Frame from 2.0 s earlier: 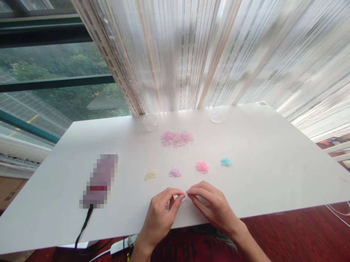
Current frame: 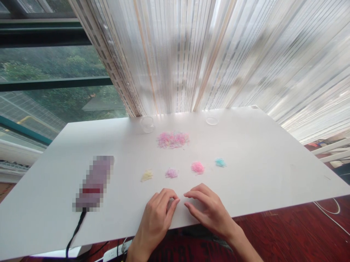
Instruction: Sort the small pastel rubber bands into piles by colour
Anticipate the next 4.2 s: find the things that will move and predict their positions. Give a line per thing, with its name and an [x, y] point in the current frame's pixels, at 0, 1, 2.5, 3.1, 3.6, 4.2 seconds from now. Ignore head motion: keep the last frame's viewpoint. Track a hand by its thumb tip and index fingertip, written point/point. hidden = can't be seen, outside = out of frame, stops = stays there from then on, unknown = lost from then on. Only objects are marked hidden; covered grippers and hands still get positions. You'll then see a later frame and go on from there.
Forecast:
pink rubber band: [182, 199] [181, 196] [195, 178] [200, 166] hidden hidden
purple rubber band: hidden hidden [180, 202] [180, 201] [171, 175] [170, 172]
left hand: [176, 199]/[178, 204] [177, 199]/[179, 199] [177, 202]/[178, 203] [177, 201]/[178, 202] [168, 177]/[169, 177] [166, 175]/[168, 172]
right hand: [188, 202]/[183, 197] [185, 202]/[182, 193] [199, 181]/[197, 182] [202, 166]/[200, 167] [206, 173]/[203, 169] [198, 198]/[193, 194]

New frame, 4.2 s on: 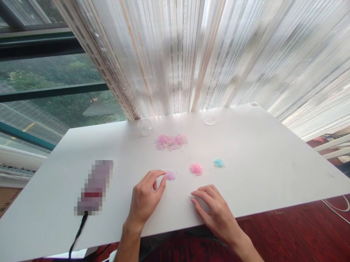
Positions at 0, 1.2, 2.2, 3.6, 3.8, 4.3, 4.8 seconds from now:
left hand: [163, 178]/[166, 174] [178, 201]/[180, 201] [177, 200]/[180, 201] [177, 200]/[180, 205] [178, 201]/[180, 204] [178, 200]/[182, 203] [176, 199]/[179, 202]
right hand: [196, 200]/[190, 196] [188, 200]/[184, 202] [187, 198]/[183, 200] [186, 199]/[183, 203] [187, 199]/[185, 203] [184, 199]/[180, 200] [186, 197]/[183, 201]

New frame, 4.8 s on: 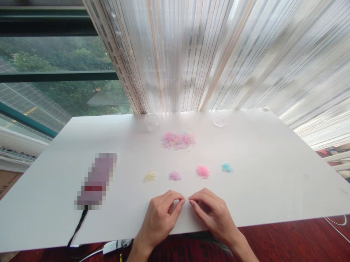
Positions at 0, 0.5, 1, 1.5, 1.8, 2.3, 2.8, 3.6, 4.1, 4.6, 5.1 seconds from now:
light blue rubber band: [187, 199] [188, 200] [200, 192] [230, 167] hidden hidden hidden hidden hidden hidden hidden
small bunch of pastel rubber bands: hidden hidden hidden hidden hidden hidden hidden [172, 136] [173, 132] [188, 165] [189, 198]
left hand: [182, 201]/[184, 204] [182, 200]/[185, 204] [182, 201]/[184, 197] [180, 199]/[183, 199] [181, 199]/[185, 199] [172, 153]/[174, 148] [170, 137]/[171, 137] [171, 138]/[172, 138] [171, 133]/[173, 134] [183, 165]/[186, 164] [184, 198]/[189, 200]
right hand: [193, 200]/[189, 204] [194, 201]/[190, 204] [205, 195]/[201, 196] [232, 168]/[230, 170] [240, 169]/[236, 169] [215, 189]/[210, 189] [217, 187]/[211, 189] [217, 187]/[211, 189] [218, 187]/[212, 189] [216, 187]/[211, 190] [195, 200]/[190, 201]

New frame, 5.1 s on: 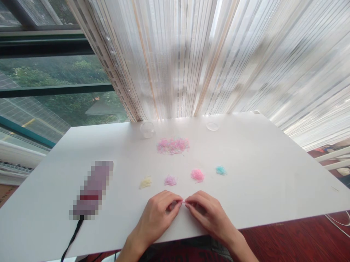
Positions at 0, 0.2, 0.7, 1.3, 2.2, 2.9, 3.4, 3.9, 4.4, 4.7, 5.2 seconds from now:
pink rubber band: hidden hidden hidden hidden hidden [184, 199] [197, 172] [201, 171] [200, 172] hidden hidden
right hand: [189, 204]/[185, 206] [190, 202]/[186, 205] [191, 200]/[187, 202] [195, 206]/[190, 203] [184, 200]/[182, 203] [187, 199]/[184, 202] [200, 174]/[197, 175] [204, 171]/[202, 173] [203, 174]/[201, 173] [203, 190]/[200, 189] [194, 200]/[189, 202]

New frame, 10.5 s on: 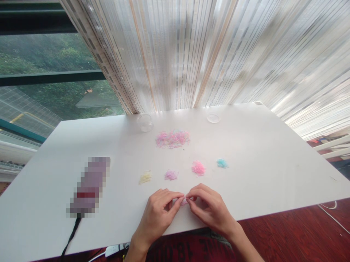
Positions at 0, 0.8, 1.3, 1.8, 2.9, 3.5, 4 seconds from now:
pink rubber band: hidden hidden hidden [185, 196] [196, 181] [199, 168] hidden
left hand: [182, 199]/[184, 198] [181, 199]/[185, 199] [181, 198]/[184, 198] [180, 199]/[183, 199] [178, 197]/[181, 194] [178, 196]/[181, 197] [175, 202]/[180, 197]
right hand: [191, 198]/[186, 200] [187, 201]/[187, 199] [190, 197]/[186, 198] [190, 197]/[186, 199] [200, 182]/[198, 184] [202, 169]/[200, 170] [205, 179]/[200, 178]

